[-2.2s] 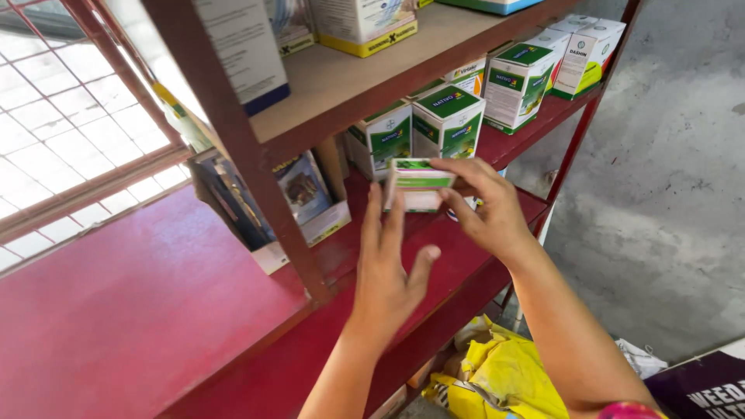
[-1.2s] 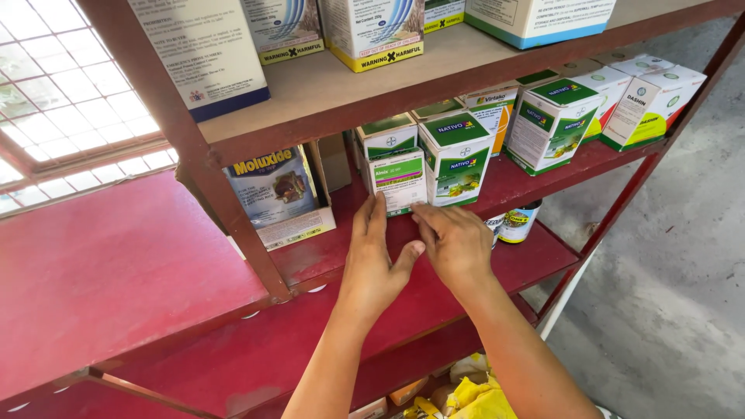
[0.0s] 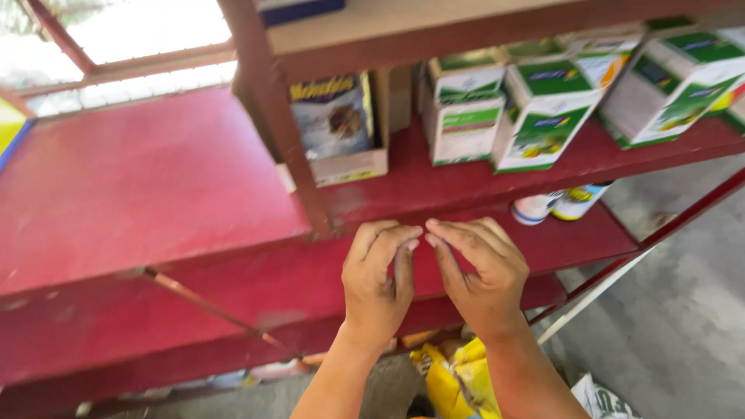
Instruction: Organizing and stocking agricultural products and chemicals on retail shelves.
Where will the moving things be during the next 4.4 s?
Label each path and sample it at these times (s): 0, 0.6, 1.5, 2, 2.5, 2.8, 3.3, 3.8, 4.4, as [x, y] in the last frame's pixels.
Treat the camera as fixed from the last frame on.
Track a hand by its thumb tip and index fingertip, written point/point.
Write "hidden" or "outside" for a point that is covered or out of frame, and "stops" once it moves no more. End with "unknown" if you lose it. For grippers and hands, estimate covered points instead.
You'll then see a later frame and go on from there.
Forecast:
left hand: [408, 243]/[413, 232] outside outside outside outside outside outside outside outside
right hand: [433, 236]/[434, 221] outside outside outside outside outside outside outside outside

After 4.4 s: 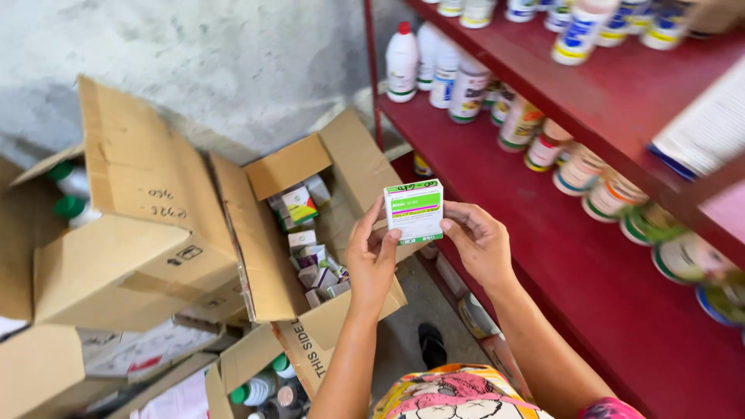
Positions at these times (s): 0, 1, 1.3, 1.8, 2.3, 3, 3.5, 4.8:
small white box with green and pink stripes: [414, 213] outside hidden hidden hidden hidden hidden hidden
left hand: [397, 232]/[382, 198] outside unknown
right hand: [444, 221]/[440, 206] outside unknown

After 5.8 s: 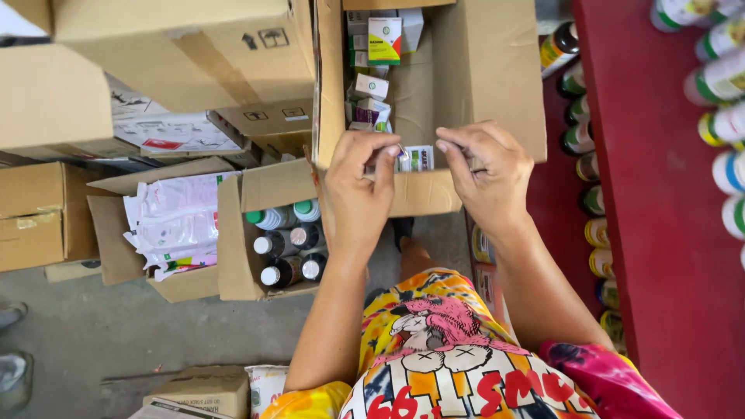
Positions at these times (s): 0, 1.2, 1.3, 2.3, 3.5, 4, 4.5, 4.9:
small white box with green and pink stripes: hidden [391, 168] [396, 159] [542, 150] outside outside outside outside
left hand: [394, 149]/[396, 139] [396, 188]/[405, 185] [387, 175]/[390, 166] [498, 152]/[502, 108] outside outside outside outside
right hand: [444, 141]/[444, 130] [403, 170]/[403, 166] [408, 156]/[407, 154] [565, 176]/[591, 142] outside unknown

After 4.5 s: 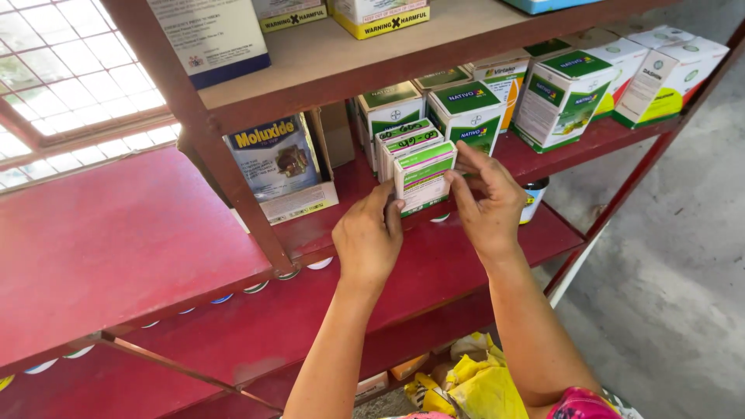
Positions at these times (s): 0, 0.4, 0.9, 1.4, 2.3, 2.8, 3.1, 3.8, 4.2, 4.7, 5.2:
small white box with green and pink stripes: [425, 178] [422, 175] [424, 175] [420, 173] [420, 170] [425, 173] [415, 167] [406, 160] [408, 158] [408, 158] hidden
left hand: [397, 202]/[390, 184] [400, 207]/[380, 173] [405, 204]/[380, 171] [402, 186]/[382, 166] [415, 196]/[377, 146] [421, 194]/[365, 146] [405, 177]/[372, 141] [403, 176]/[361, 135] [408, 186]/[357, 141] [348, 244]/[329, 214] outside
right hand: [450, 172]/[461, 143] [439, 185]/[456, 147] [442, 187]/[457, 153] [445, 172]/[450, 150] [446, 178]/[454, 156] [447, 177]/[460, 150] [437, 168]/[447, 149] [429, 171]/[443, 154] [436, 178]/[455, 153] [375, 233]/[386, 209] [186, 383]/[186, 366]

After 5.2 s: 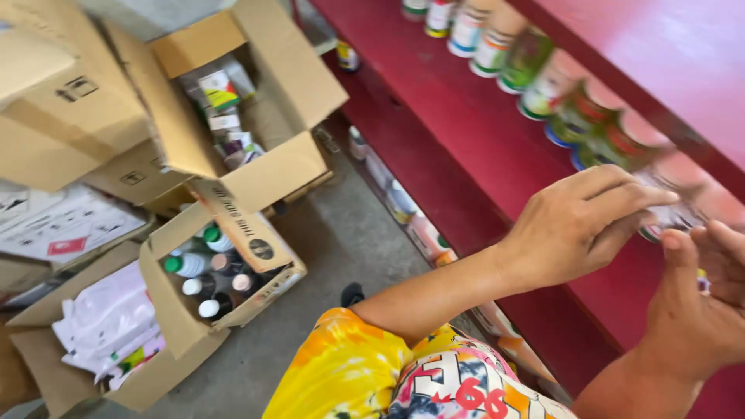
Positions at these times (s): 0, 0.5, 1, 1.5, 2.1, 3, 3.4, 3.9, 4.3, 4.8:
small white box with purple edge: hidden hidden hidden [238, 147] [258, 166] [254, 62] [276, 44] [436, 108] [584, 191] outside
left hand: [640, 218]/[663, 201] [305, 105]/[291, 81] [232, 91]/[218, 74] [241, 150]/[229, 147] [262, 179]/[252, 180] [250, 85]/[241, 66] [265, 58]/[267, 40] [405, 123]/[405, 103] [520, 214]/[549, 175] outside
right hand: [667, 243]/[700, 240] [313, 93]/[321, 81] [245, 59]/[241, 42] [262, 141]/[256, 133] [263, 171]/[266, 167] [265, 62]/[271, 62] [292, 53]/[306, 31] [447, 134]/[464, 116] [559, 229]/[603, 222] outside

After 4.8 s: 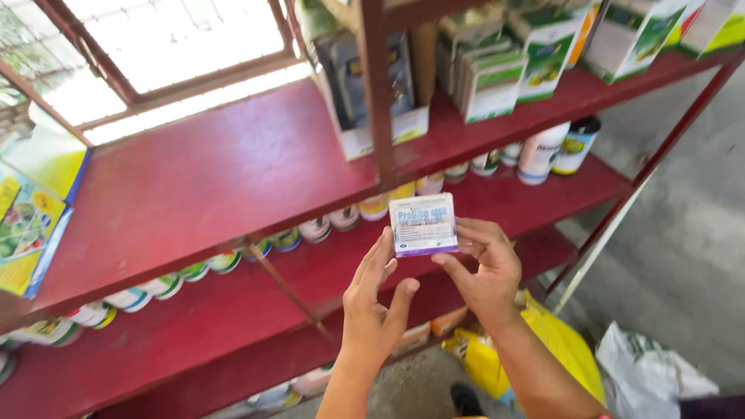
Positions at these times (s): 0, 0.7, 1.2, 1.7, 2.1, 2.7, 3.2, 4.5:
small white box with green and pink stripes: [494, 91] [494, 91] [494, 91] [518, 92] [503, 89] [497, 88] [494, 86] [491, 91]
small white box with purple edge: [424, 225] [480, 115] [479, 114] [482, 126] [483, 123] [462, 117] [457, 114] [434, 112]
left hand: [413, 276]/[385, 228] [493, 164]/[464, 126] [487, 157]/[458, 122] [474, 149]/[471, 114] [498, 140]/[470, 116] [452, 139]/[462, 116] [449, 133]/[451, 118] [484, 111]/[458, 60]
right hand: [437, 256]/[457, 226] [503, 130]/[496, 103] [505, 125]/[499, 103] [532, 109]/[548, 82] [508, 94]/[541, 68] [511, 94]/[527, 82] [502, 93]/[509, 68] [517, 77]/[531, 42]

